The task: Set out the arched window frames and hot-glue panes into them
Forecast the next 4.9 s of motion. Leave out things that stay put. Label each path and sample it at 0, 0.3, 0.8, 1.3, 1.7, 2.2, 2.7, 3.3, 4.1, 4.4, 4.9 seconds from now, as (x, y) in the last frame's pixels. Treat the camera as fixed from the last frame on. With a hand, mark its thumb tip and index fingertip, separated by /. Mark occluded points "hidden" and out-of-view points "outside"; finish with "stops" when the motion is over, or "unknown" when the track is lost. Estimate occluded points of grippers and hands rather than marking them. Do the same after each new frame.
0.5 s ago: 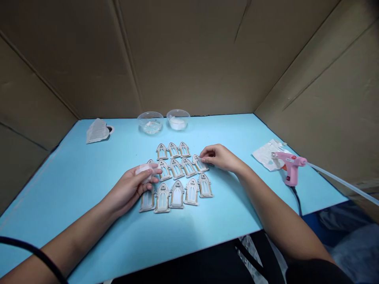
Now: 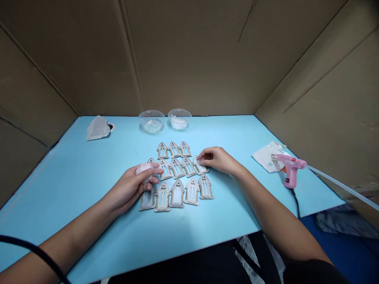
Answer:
stack of translucent panes: (144, 169) (147, 170) (145, 171) (154, 185) (147, 173) (145, 168) (144, 173) (149, 172) (146, 174) (150, 180) (142, 169)
translucent arched pane: hidden hidden hidden (169, 186) (187, 151) (185, 149) (184, 151) (184, 152) (184, 152) (184, 152) hidden
translucent arched pane: hidden hidden hidden hidden hidden hidden hidden (190, 164) (190, 168) (190, 170) (189, 172)
left hand: (156, 169)/(159, 166) (161, 171)/(159, 172) (161, 171)/(161, 172) (172, 185)/(168, 190) (154, 174)/(158, 164) (154, 169)/(157, 165) (161, 171)/(156, 183) (156, 173)/(160, 167) (164, 172)/(159, 177) (166, 179)/(163, 183) (149, 167)/(153, 163)
right hand: (199, 163)/(199, 162) (198, 165)/(201, 164) (199, 170)/(198, 165) (172, 191)/(174, 189) (189, 153)/(190, 150) (184, 147)/(185, 146) (183, 151)/(184, 152) (191, 160)/(190, 158) (191, 168)/(190, 169) (164, 177)/(161, 170) (179, 139)/(182, 135)

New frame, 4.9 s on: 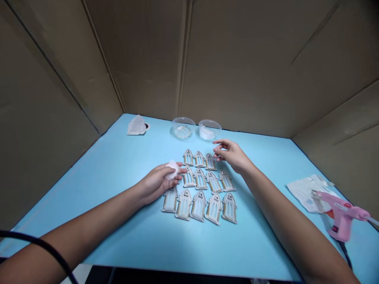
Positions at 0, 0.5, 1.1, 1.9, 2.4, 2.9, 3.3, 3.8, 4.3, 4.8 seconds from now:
stack of translucent panes: (172, 169) (174, 167) (173, 174) (169, 166) (168, 163) (169, 163) (167, 168) (171, 168) (171, 164) (175, 180)
translucent arched pane: hidden hidden (183, 175) (189, 156) (188, 158) stops
translucent arched pane: hidden hidden hidden hidden hidden hidden (177, 169) (202, 173) (201, 179) hidden
left hand: (178, 169)/(182, 166) (187, 169)/(184, 171) (192, 179)/(180, 182) (174, 166)/(176, 162) (173, 164)/(176, 159) (177, 162)/(178, 163) (185, 170)/(178, 175) (174, 167)/(179, 163) (180, 164)/(181, 166) (189, 185)/(182, 185)
right hand: (210, 148)/(213, 145) (201, 158)/(199, 155) (184, 178)/(183, 173) (192, 153)/(190, 151) (190, 154)/(189, 154) (189, 159)/(191, 157) (178, 172)/(179, 169) (207, 177)/(202, 170) (206, 181)/(199, 178) (183, 180)/(185, 180)

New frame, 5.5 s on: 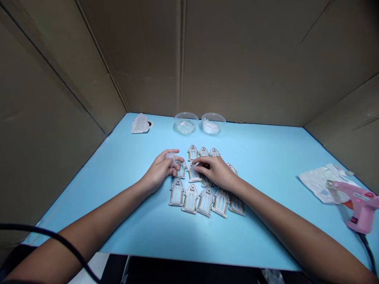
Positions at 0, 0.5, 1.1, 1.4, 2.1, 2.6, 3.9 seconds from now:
left hand: (176, 162)/(179, 153) (177, 155)/(179, 153) (187, 165)/(180, 167) (173, 154)/(173, 150) (173, 158)/(173, 153) (174, 158)/(175, 154) (176, 157)/(176, 155)
right hand: (195, 168)/(191, 167) (195, 173)/(195, 171) (183, 166)/(185, 162) (183, 165)/(185, 165) (181, 169)/(179, 170) (184, 166)/(178, 164) (182, 168)/(183, 169)

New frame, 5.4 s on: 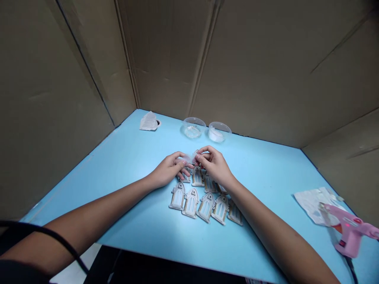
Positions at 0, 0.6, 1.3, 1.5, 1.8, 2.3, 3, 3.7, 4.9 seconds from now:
pink hot glue gun: (352, 229) (352, 229) (352, 229) (352, 229) (352, 229) (352, 229) (352, 229) (352, 229) (278, 162)
stack of translucent panes: (184, 159) (181, 155) (195, 157) (223, 140) (218, 134) hidden hidden hidden hidden
arched wooden window frame: (233, 182) (233, 182) (233, 182) (233, 182) (233, 182) (233, 182) (233, 182) (233, 182) (228, 170)
arched wooden window frame: hidden hidden hidden (222, 182) (222, 182) (222, 182) (222, 182) (222, 182) (218, 167)
left hand: (192, 162)/(189, 162) (188, 156)/(187, 158) (188, 166)/(187, 148) (186, 164)/(188, 155) (186, 167)/(188, 160) (193, 189)/(196, 164) (202, 214)/(212, 190) (219, 222)/(233, 205) (237, 215)/(234, 183)
right hand: (194, 156)/(196, 156) (201, 154)/(205, 153) (197, 156)/(201, 156) (220, 139)/(226, 139) (226, 134)/(234, 133) (251, 152)/(247, 151) (323, 274)/(314, 267) (353, 235)/(357, 241) (265, 163)/(262, 167)

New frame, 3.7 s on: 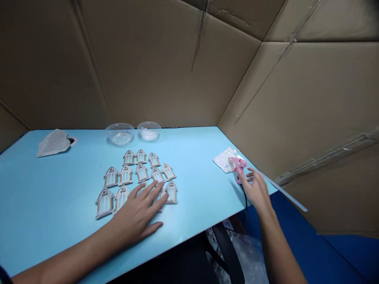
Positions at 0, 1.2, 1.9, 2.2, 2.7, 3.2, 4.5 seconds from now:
pink hot glue gun: (239, 166) (189, 146) (182, 161) (183, 159) (180, 161) (182, 164) (181, 172)
arched wooden window frame: (168, 172) (159, 167) (137, 163) stops
arched wooden window frame: (157, 175) (147, 169) (124, 166) stops
arched wooden window frame: (171, 192) (171, 192) (171, 192) (171, 192) (171, 192) (145, 187) (144, 186)
left hand: (159, 217)/(167, 195) (175, 201)/(170, 175) (147, 203)/(148, 176) (144, 205)/(149, 176) (152, 202)/(148, 189) (143, 197)/(146, 194) (146, 199)/(141, 191)
right hand: (238, 174)/(243, 176) (182, 150)/(184, 153) (176, 165)/(176, 172) (176, 165)/(177, 171) (173, 166)/(175, 172) (175, 170)/(176, 174) (172, 180)/(174, 183)

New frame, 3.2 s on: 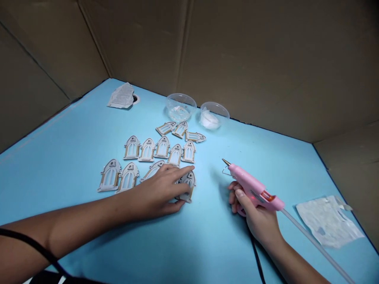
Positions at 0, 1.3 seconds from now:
pink hot glue gun: (253, 189) (250, 204)
left hand: (180, 198)/(185, 196) (185, 207)/(182, 194)
right hand: (235, 189)/(229, 190) (227, 203)/(225, 203)

